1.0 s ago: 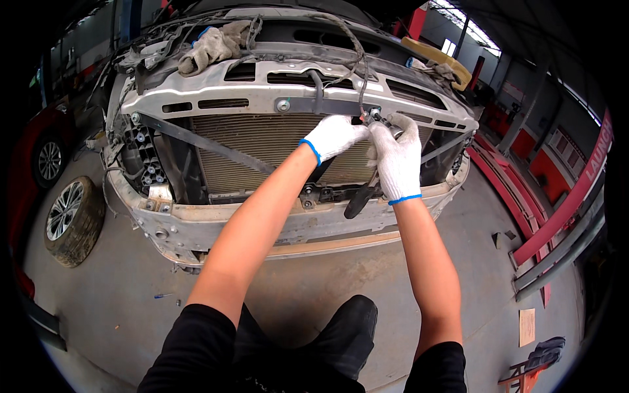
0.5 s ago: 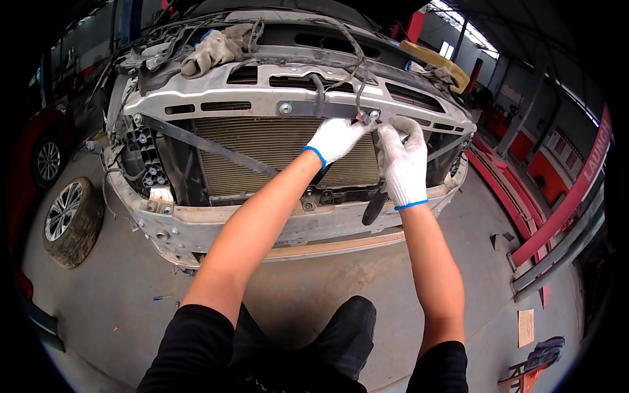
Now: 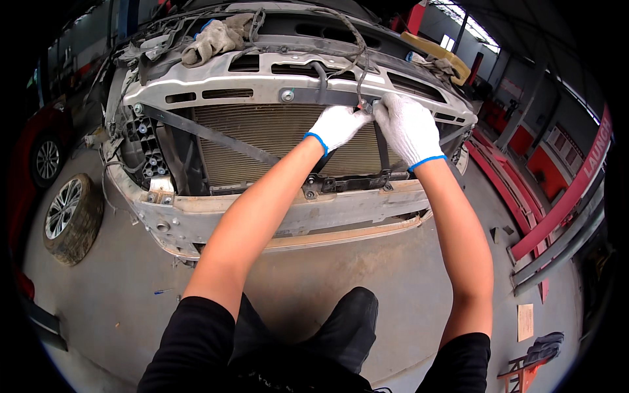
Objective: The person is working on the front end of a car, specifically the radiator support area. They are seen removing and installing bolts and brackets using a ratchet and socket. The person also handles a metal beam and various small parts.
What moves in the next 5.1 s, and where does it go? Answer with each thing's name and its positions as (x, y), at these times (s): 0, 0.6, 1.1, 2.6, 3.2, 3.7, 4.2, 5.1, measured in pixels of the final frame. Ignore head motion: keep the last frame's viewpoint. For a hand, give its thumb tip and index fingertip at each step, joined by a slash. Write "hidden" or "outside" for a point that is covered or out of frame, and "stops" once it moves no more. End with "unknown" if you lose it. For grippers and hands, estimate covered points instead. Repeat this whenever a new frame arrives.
ratchet wrench with black handle: hidden hidden hidden hidden hidden hidden (382, 273) (317, 278)
left hand: (374, 115)/(361, 118) (378, 118)/(361, 125) (374, 121)/(359, 128) (359, 119)/(353, 123) (353, 113)/(345, 124) (365, 124)/(351, 130) (352, 130)/(330, 133) (247, 275)/(262, 274)
right hand: (378, 107)/(388, 110) (376, 105)/(389, 108) (371, 103)/(385, 109) (370, 103)/(384, 110) (365, 110)/(376, 110) (386, 117)/(393, 129) (386, 237)/(381, 246) (315, 282)/(312, 263)

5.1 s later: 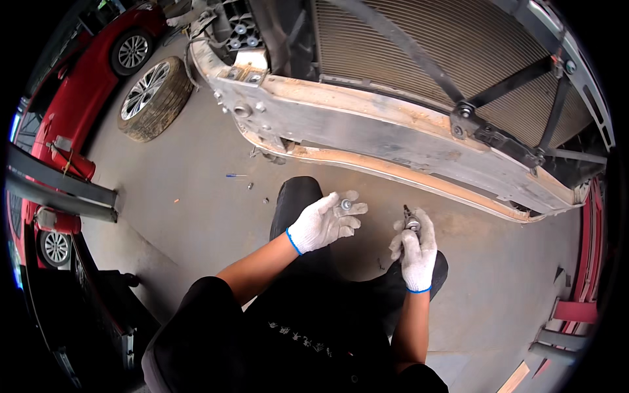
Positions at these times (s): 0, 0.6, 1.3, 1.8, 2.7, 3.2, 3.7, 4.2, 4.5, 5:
ratchet wrench with black handle: (412, 230) (476, 181) (458, 170) (450, 142) (556, 252) (554, 326) (546, 358) (541, 374) (595, 276) (594, 111)
left hand: (336, 193)/(354, 197) (259, 225)/(260, 225) (274, 219)/(277, 224) (241, 192)/(242, 196) (463, 249)/(465, 258) (560, 284)/(560, 270) unknown
right hand: (409, 234)/(415, 209) (495, 155)/(493, 138) (473, 145)/(470, 141) (443, 131)/(455, 131) (551, 249)/(554, 229) (444, 364)/(438, 369) outside (557, 341)/(551, 345) (596, 257)/(592, 260) (598, 122)/(592, 115)

